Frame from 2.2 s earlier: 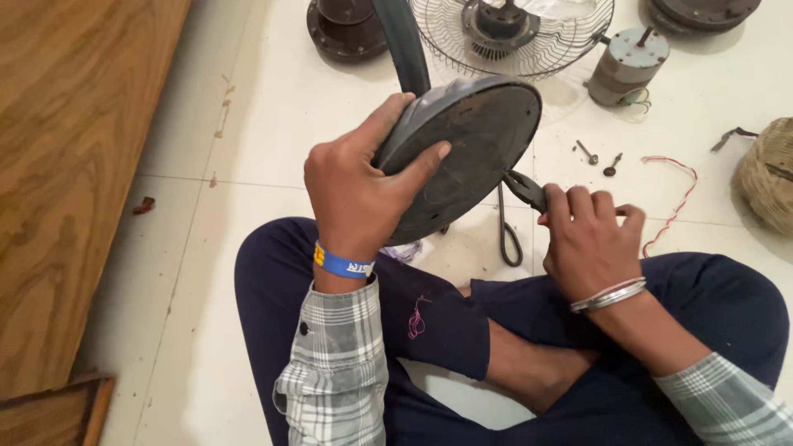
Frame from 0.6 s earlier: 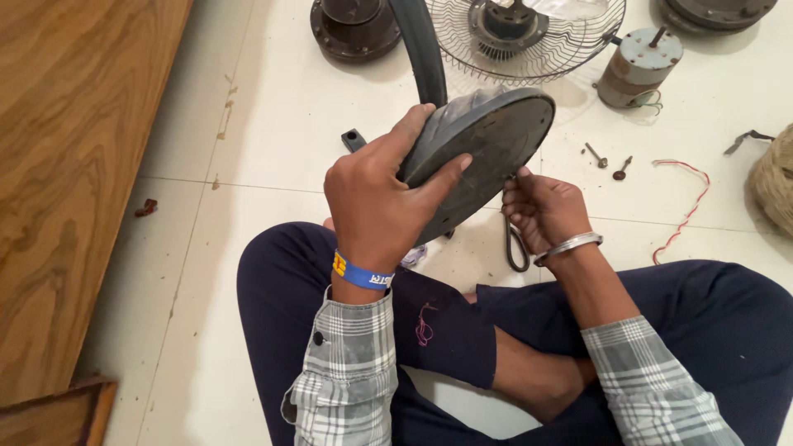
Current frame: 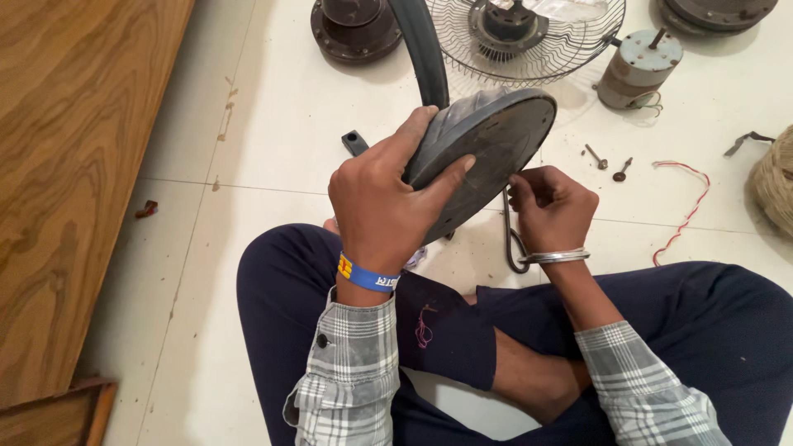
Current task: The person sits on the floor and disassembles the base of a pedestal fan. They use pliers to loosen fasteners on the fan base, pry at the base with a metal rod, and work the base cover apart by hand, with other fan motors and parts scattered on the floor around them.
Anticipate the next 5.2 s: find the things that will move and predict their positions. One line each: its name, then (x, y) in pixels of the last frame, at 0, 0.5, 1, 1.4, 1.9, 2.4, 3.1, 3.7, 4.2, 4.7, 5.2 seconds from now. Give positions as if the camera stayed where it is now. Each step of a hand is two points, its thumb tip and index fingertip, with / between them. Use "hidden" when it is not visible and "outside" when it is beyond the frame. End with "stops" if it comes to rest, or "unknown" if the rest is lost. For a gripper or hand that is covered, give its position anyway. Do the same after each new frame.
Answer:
round black fan base with curved arms: (476, 161) (480, 163) (484, 164) (482, 162) (484, 161) (483, 162) (482, 162) (473, 156) (467, 175) (489, 115) (491, 112)
left hand: (466, 159)/(429, 108) (468, 162)/(432, 109) (473, 164)/(439, 111) (472, 164)/(439, 112) (474, 166)/(440, 113) (475, 166)/(441, 112) (473, 164)/(439, 114) (460, 155)/(423, 105) (428, 147)/(385, 81) (380, 116)/(388, 92) (430, 349)/(435, 311)
right hand: (516, 178)/(518, 185) (513, 181)/(522, 180) (519, 175)/(512, 185) (512, 182)/(521, 178) (513, 184)/(520, 184) (514, 183)/(515, 180) (519, 189)/(523, 184) (557, 189)/(572, 166) (499, 184)/(516, 142) (526, 166)/(535, 140) (524, 173)/(536, 145)

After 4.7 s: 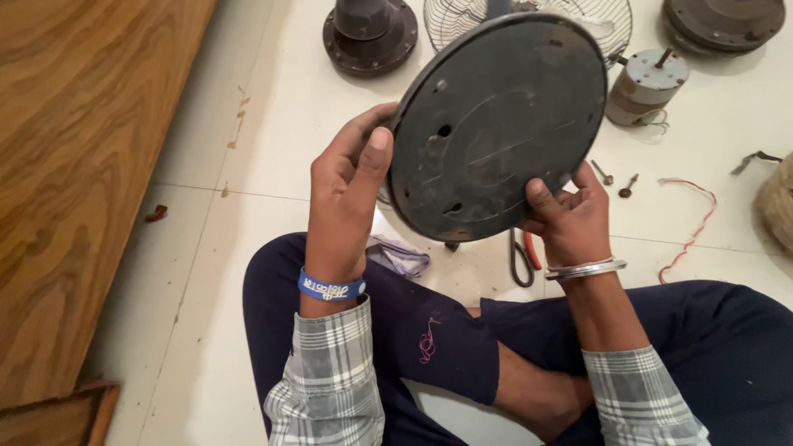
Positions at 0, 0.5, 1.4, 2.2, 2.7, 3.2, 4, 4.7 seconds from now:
round black fan base with curved arms: (496, 129) (498, 126) (474, 125) (479, 125) (443, 141) (440, 145) (454, 161) (456, 162)
metal rod with flat tip and loop handle: (513, 237) (513, 237) (513, 237) (513, 237) (513, 237) (510, 228) (556, 175) (530, 201)
left hand: (388, 129)/(397, 105) (432, 360)/(437, 322) (506, 281)/(492, 243) (426, 157)/(411, 131) (407, 162)/(382, 137) (410, 164)/(378, 130) (423, 173)/(396, 134) (430, 175)/(401, 135)
right hand: (532, 179)/(541, 154) (529, 186)/(542, 159) (517, 185)/(530, 154) (533, 170)/(553, 128) (534, 240)/(556, 216) (500, 254)/(518, 241) (559, 214)/(552, 181) (553, 233)/(542, 204)

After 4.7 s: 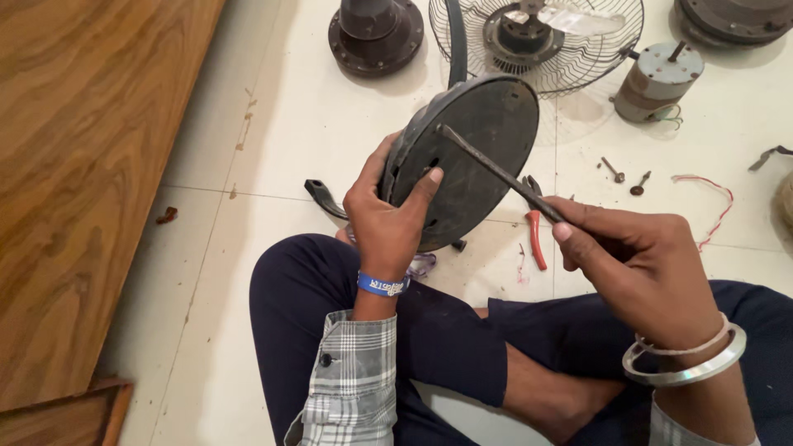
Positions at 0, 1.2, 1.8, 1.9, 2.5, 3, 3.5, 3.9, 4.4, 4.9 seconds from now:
round black fan base with curved arms: (462, 161) (468, 170) (476, 182) stops
metal rod with flat tip and loop handle: (535, 201) (547, 195) (580, 186) (558, 204) (524, 238) (522, 242) (538, 233) (545, 233) (550, 230) (550, 227)
left hand: (436, 174)/(406, 135) (452, 169)/(424, 138) (459, 180)/(432, 147) stops
right hand: (562, 232)/(551, 202) (556, 219)/(545, 184) (589, 209)/(574, 186) (563, 227)/(552, 194) (522, 260)/(522, 220) (520, 265)/(517, 227) (546, 255)/(535, 220) (557, 250)/(544, 217) (560, 245)/(543, 215) (564, 242)/(547, 215)

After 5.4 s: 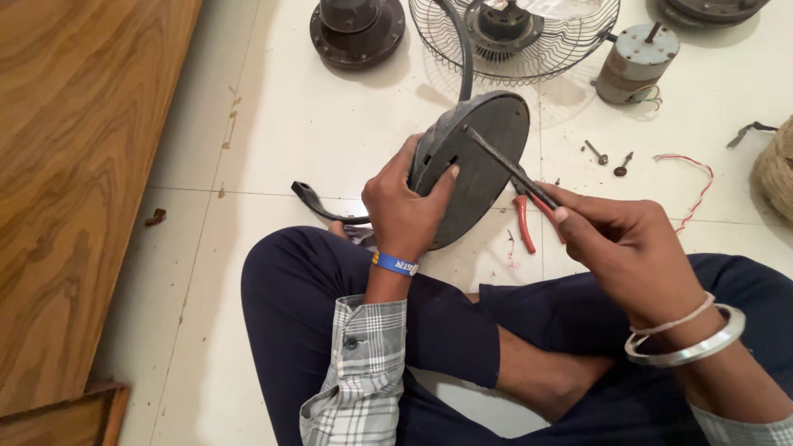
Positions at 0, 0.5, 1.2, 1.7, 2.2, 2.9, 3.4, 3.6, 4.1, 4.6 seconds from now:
round black fan base with curved arms: (470, 168) (471, 171) (471, 178) (469, 179) (479, 188) (474, 197) stops
metal rod with flat tip and loop handle: (544, 199) (545, 200) (537, 201) (537, 190) (554, 211) (559, 196) (563, 194) (558, 192) (567, 208) (567, 227)
left hand: (452, 166)/(429, 135) (457, 169)/(436, 138) (457, 172)/(438, 141) (454, 171)/(436, 142) (464, 182)/(444, 148) (461, 189)/(443, 159) (463, 188)/(446, 161) (464, 187)/(449, 161) (471, 187)/(455, 159) (471, 187)/(452, 156)
right hand: (557, 217)/(539, 191) (562, 224)/(550, 190) (548, 223)/(524, 184) (554, 210)/(529, 172) (574, 226)/(549, 203) (571, 207)/(546, 193) (572, 207)/(554, 183) (576, 215)/(548, 174) (587, 238)/(580, 192) (589, 236)/(559, 240)

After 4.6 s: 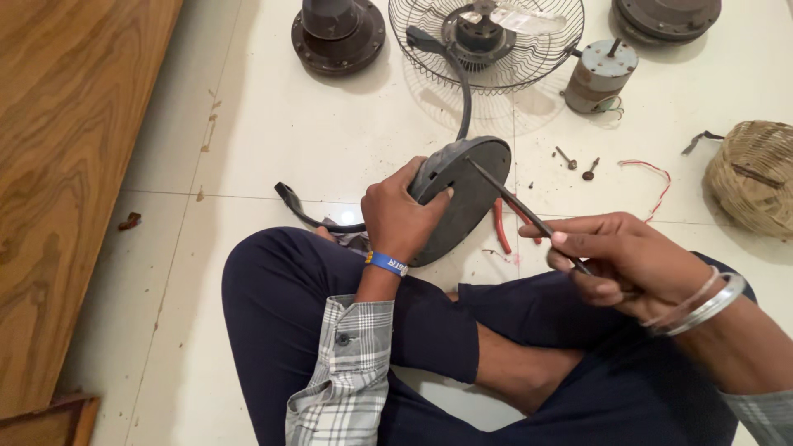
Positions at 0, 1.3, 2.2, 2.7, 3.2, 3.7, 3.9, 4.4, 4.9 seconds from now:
metal rod with flat tip and loop handle: (541, 228) (541, 226) (541, 208) (553, 218) (540, 236) (534, 222) (536, 219) (542, 232) (533, 239)
right hand: (561, 236)/(534, 240) (564, 249)/(551, 231) (553, 221)/(533, 204) (562, 236)/(556, 210) (551, 245)/(524, 239) (544, 231)/(520, 228) (537, 227)/(526, 220) (559, 236)/(524, 235) (544, 246)/(514, 237)

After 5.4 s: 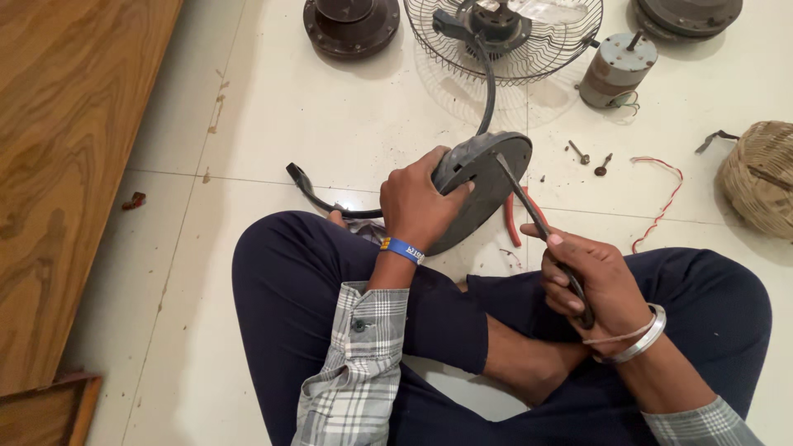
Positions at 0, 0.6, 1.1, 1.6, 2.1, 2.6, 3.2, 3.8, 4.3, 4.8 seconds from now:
metal rod with flat tip and loop handle: (545, 234) (543, 225) (545, 220) (545, 226) (563, 198) (559, 200) (563, 203) (557, 240) stops
right hand: (555, 240)/(524, 232) (554, 235)/(525, 231) (546, 229)/(541, 211) (545, 237)/(530, 222) (568, 211)/(555, 213) (566, 212)/(557, 201) (585, 228)/(578, 204) (560, 266)/(562, 233) (551, 258)/(543, 250) (563, 248)/(545, 246)

